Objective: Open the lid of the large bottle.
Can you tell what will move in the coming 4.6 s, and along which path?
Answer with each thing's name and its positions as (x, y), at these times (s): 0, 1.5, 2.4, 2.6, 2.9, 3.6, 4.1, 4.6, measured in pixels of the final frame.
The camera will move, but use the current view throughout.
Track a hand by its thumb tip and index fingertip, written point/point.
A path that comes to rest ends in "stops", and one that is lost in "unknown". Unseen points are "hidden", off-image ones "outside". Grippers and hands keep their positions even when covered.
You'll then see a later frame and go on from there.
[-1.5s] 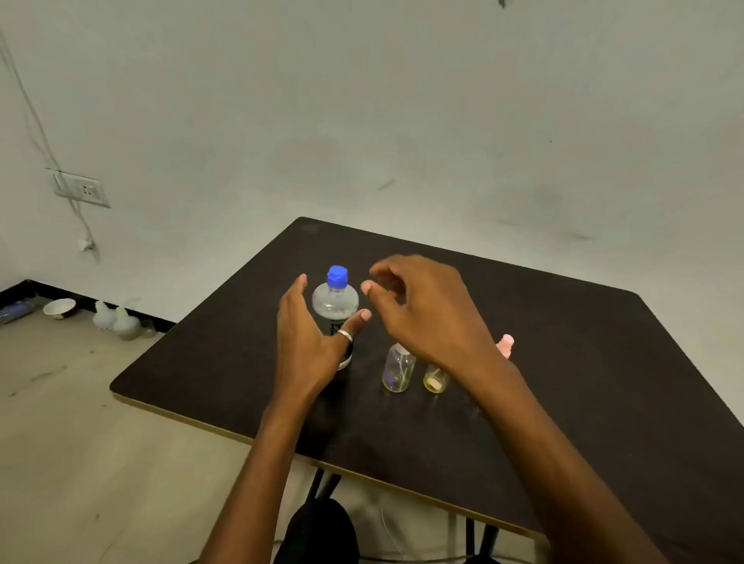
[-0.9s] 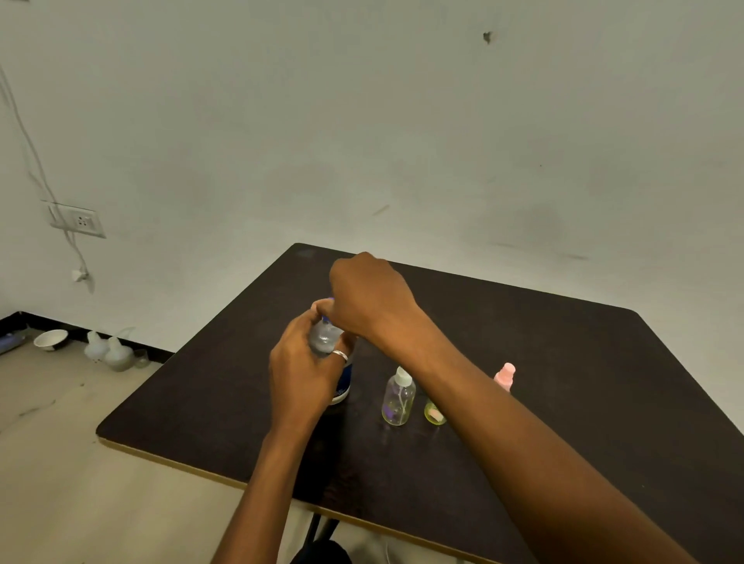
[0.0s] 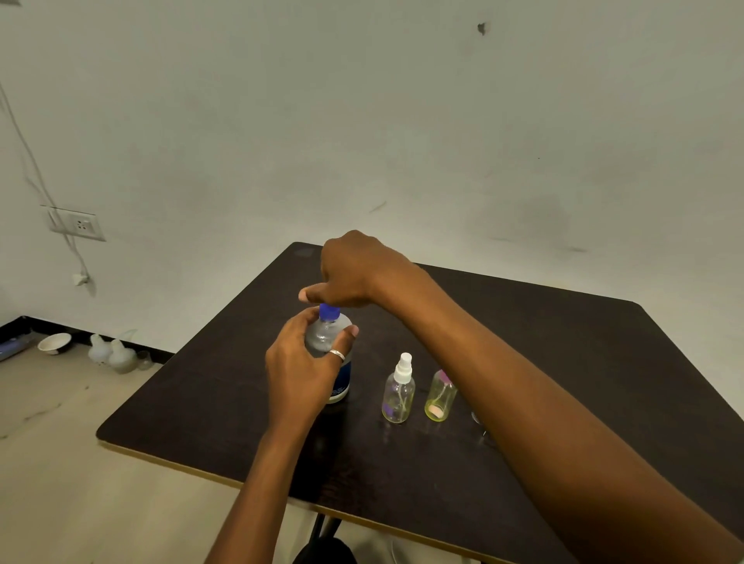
blue screw cap: (329, 310) (323, 306) (324, 310) (329, 316) (328, 313) (327, 307) (326, 302) (353, 290)
right hand: (306, 295)/(337, 292) (324, 307)/(316, 308) (329, 312)/(316, 309) (308, 303)/(330, 299) (313, 303)/(334, 299) (313, 301)/(335, 301) (333, 304)/(313, 304) (357, 299)/(347, 288)

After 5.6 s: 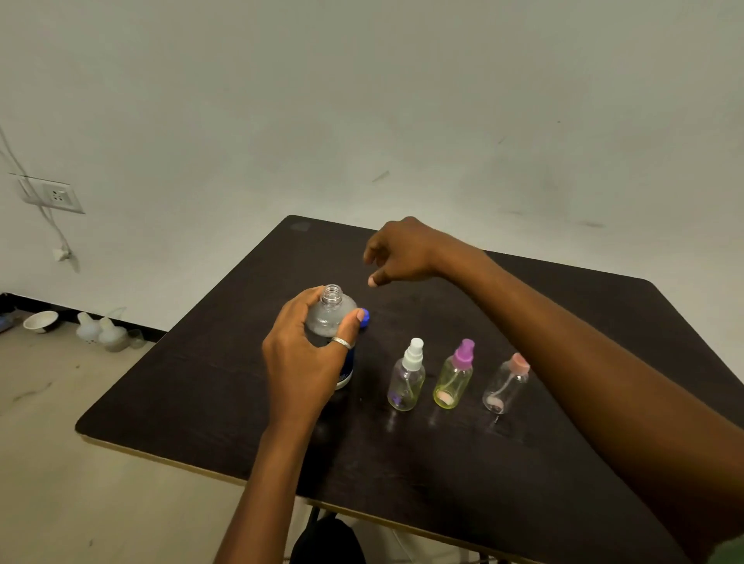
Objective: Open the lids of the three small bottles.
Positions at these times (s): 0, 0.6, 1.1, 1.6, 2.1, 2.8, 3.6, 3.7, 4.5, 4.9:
left hand: (358, 315)/(328, 288) (367, 334)/(316, 293) (437, 393)/(389, 347) (423, 393)/(398, 363) stops
right hand: (372, 282)/(370, 260) (418, 288)/(413, 269) (393, 338)/(416, 341) (389, 351)/(415, 347) (410, 360)/(395, 361) (412, 360)/(398, 360) (410, 359)/(395, 356) (395, 356)/(398, 347) (388, 352)/(403, 344) (398, 354)/(407, 347)

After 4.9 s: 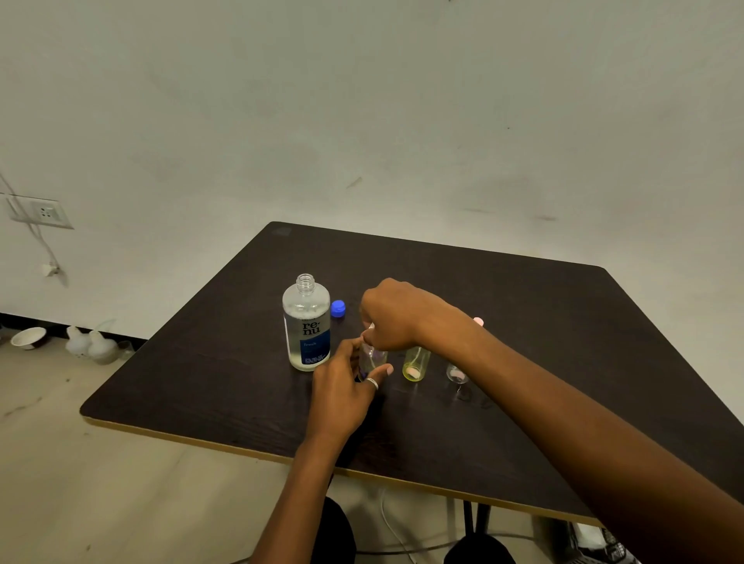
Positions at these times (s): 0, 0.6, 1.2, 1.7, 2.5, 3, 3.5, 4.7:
white spray top with tube: (371, 329) (396, 247) (373, 300) (372, 311) (356, 311) stops
purple spray top with tube: (423, 335) (423, 335) (423, 335) (423, 335) (423, 335) (423, 335) (435, 327) (434, 348)
left hand: (390, 368)/(372, 343) (390, 367)/(371, 340) (390, 368)/(370, 340) (390, 368)/(370, 339) (392, 369)/(371, 340) (401, 377)/(349, 332) (433, 394)/(403, 353) (447, 378)/(436, 357)
right hand: (365, 331)/(373, 325) (395, 259)/(387, 259) (375, 315)/(375, 298) (379, 328)/(378, 310) (380, 311)/(383, 291) (400, 322)/(410, 317) (434, 337)/(437, 334) (431, 353)/(420, 345)

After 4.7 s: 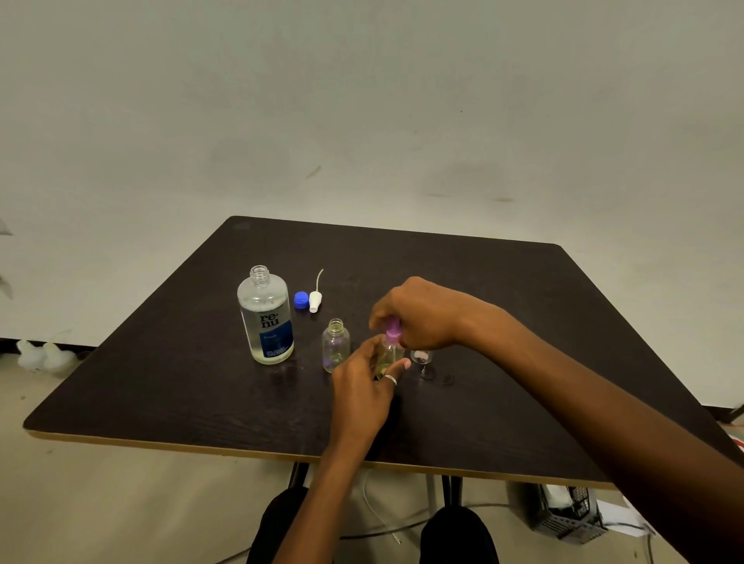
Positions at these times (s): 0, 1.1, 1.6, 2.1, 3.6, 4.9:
purple spray top with tube: (393, 330) (393, 319) (411, 285) (397, 258) (367, 301) (376, 303)
pink spray top with tube: (431, 316) (431, 316) (431, 316) (431, 316) (431, 316) (455, 330)
small colorless clear bottle: (422, 355) (422, 355) (422, 355) (422, 355) (422, 355) (447, 359)
left hand: (408, 359)/(395, 339) (408, 360)/(394, 337) (406, 361)/(385, 333) (406, 363)/(389, 335) (406, 361)/(389, 335) (411, 358)/(368, 322)
right hand: (390, 335)/(380, 329) (381, 328)/(403, 330) (408, 294)/(398, 293) (391, 269)/(382, 265) (370, 309)/(368, 289) (454, 335)/(449, 332)

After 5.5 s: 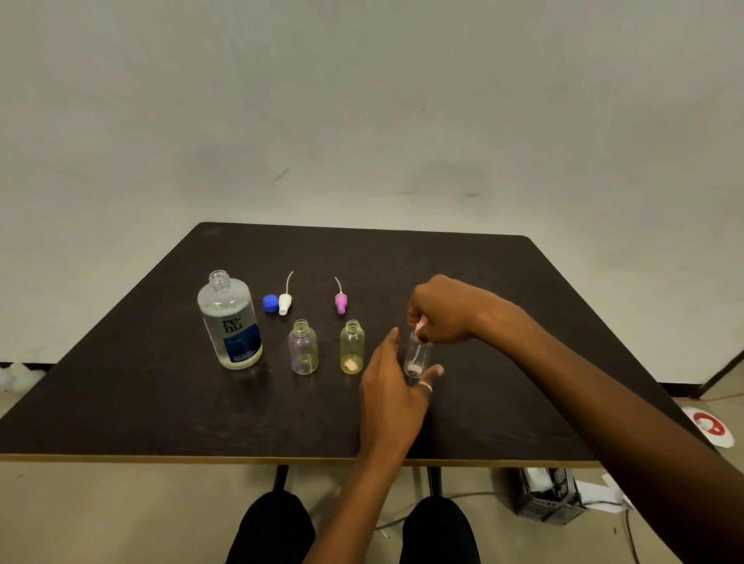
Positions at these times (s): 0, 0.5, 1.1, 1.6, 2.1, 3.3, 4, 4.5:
pink spray top with tube: (420, 326) (420, 320) (424, 317) (421, 323) hidden hidden (462, 238) (412, 289)
left hand: (441, 370)/(399, 327) (432, 358)/(422, 345) (431, 358)/(417, 336) (431, 358)/(416, 336) (430, 359)/(415, 340) (431, 359)/(420, 346) (431, 360)/(413, 334) (431, 358)/(415, 334)
right hand: (416, 332)/(412, 326) (402, 325)/(427, 326) (405, 322)/(418, 317) (426, 330)/(407, 331) (398, 319)/(426, 321) (402, 322)/(424, 323) (454, 242)/(440, 246) (402, 306)/(408, 287)

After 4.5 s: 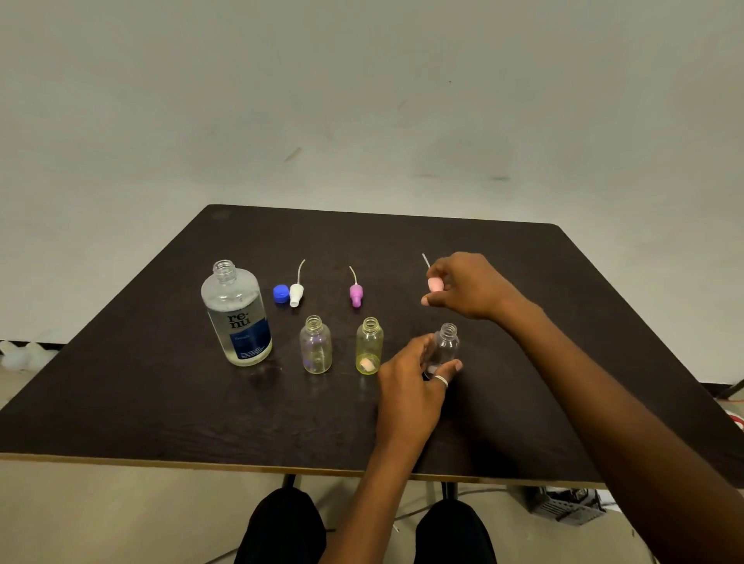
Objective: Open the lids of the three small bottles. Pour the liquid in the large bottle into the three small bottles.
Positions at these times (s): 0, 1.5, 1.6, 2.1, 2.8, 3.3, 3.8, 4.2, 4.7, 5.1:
large clear bottle with blue label: (237, 315) (237, 315) (237, 315) (237, 315) (237, 315) (237, 315) (237, 315) (237, 315) (237, 315) (252, 323)
pink spray top with tube: (436, 284) (396, 293) stops
small purple-tinted clear bottle: (315, 345) (315, 345) (315, 345) (315, 345) (315, 345) (315, 345) (316, 342) (181, 380) (160, 378) (176, 369)
left hand: (457, 361)/(439, 333) (458, 362)/(440, 333) (459, 361)/(439, 334) (461, 365)/(441, 331) (464, 371)/(438, 334) (349, 382)/(311, 353) (335, 353)/(307, 327) (214, 385)/(167, 363) (190, 380)/(137, 354) (209, 375)/(153, 343)
right hand: (424, 301)/(430, 281) (409, 308)/(415, 286) (409, 308)/(415, 285) (432, 292)/(437, 274) (454, 279)/(458, 261) (414, 258)/(416, 242) (321, 277)/(328, 261) (264, 321)/(276, 279) (195, 345)/(246, 283) (209, 345)/(257, 296)

